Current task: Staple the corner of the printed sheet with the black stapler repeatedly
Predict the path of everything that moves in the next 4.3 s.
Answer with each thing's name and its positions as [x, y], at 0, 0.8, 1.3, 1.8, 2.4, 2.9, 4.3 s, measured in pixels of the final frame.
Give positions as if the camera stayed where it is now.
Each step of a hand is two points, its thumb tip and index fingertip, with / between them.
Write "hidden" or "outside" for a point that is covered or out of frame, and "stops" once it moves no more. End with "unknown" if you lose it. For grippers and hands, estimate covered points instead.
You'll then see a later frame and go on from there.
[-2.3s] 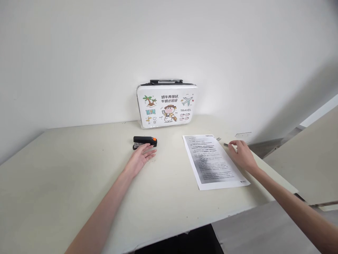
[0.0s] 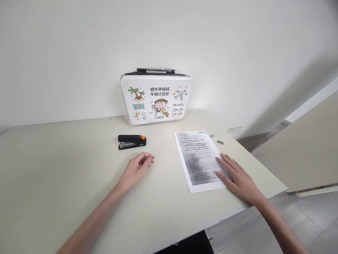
printed paper sheet: [201, 160] [189, 176] [165, 195] [147, 199] [115, 207] [115, 201] [115, 201]
black stapler: [132, 141] [132, 141] [132, 141] [132, 141] [132, 141] [135, 140] [190, 168]
left hand: [154, 158]/[154, 162] [153, 159]/[155, 161] [160, 171]/[160, 161] [158, 174]/[157, 158] [133, 175]/[136, 161] [135, 141]/[131, 136] [187, 174]/[177, 173]
right hand: [218, 174]/[216, 158] [211, 186]/[207, 166] [184, 212]/[184, 181] [178, 215]/[172, 191] [187, 153]/[183, 156] [188, 152]/[186, 155] [194, 150]/[190, 151]

